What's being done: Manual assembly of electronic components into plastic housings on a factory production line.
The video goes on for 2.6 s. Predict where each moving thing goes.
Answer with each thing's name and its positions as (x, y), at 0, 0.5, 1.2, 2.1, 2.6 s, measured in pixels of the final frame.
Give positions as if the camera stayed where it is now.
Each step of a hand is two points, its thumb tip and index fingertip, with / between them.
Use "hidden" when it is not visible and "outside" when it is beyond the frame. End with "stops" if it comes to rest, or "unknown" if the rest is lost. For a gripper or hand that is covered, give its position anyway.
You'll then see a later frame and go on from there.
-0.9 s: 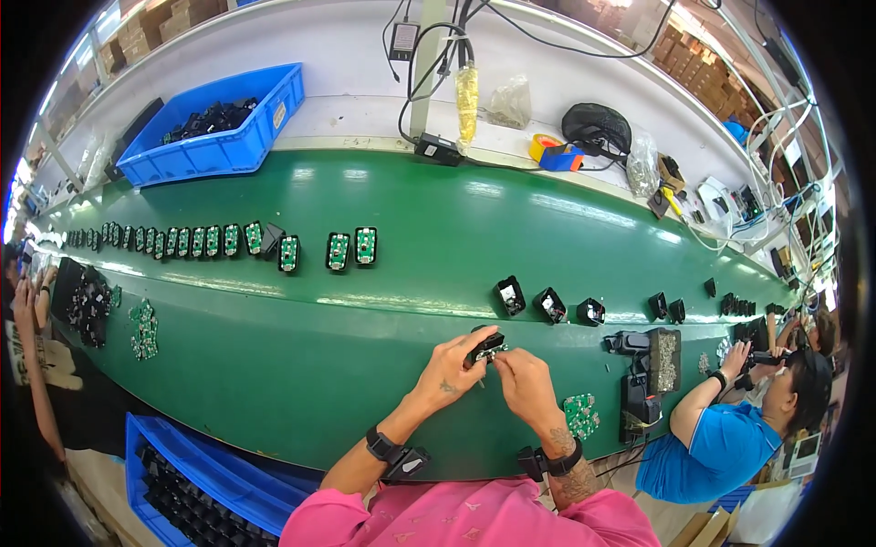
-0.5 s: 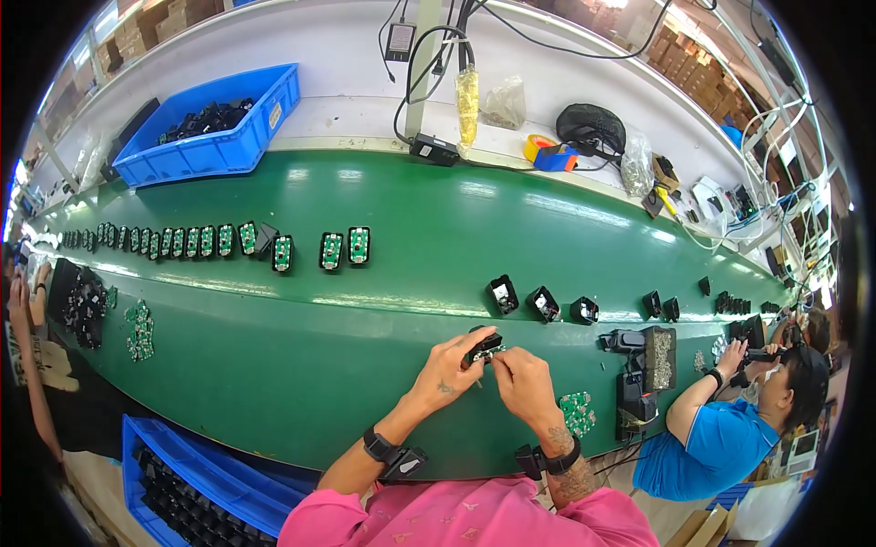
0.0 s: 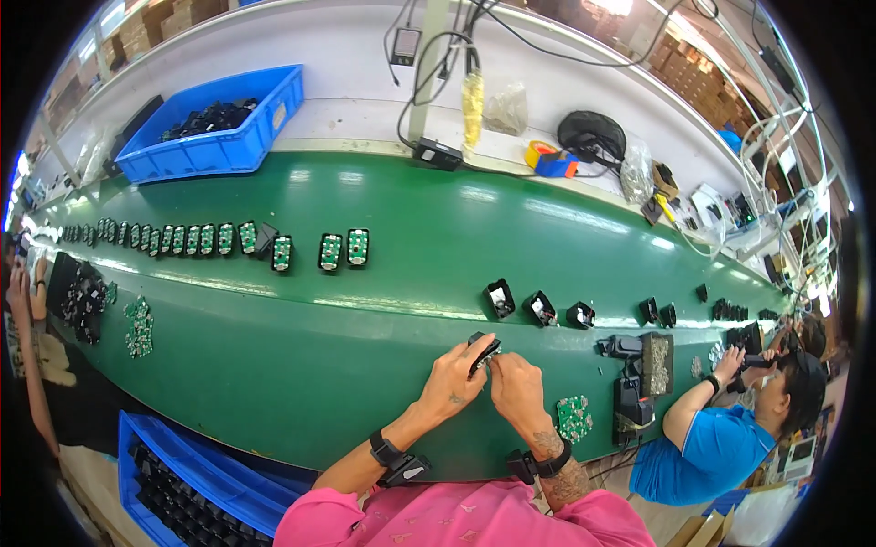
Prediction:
black plastic housing: (482, 353) (488, 345) (497, 345) (506, 341) (481, 342)
small green circuit board: (490, 360) (500, 346) (499, 358) (509, 349) hidden
left hand: (480, 364)/(490, 333) (489, 364)/(497, 319) (494, 356)/(506, 321) (493, 351)/(509, 316) (477, 342)/(481, 327)
right hand: (495, 365)/(496, 364) (512, 339)/(512, 347) (504, 340)/(505, 356) (511, 341)/(516, 347) (486, 345)/(491, 324)

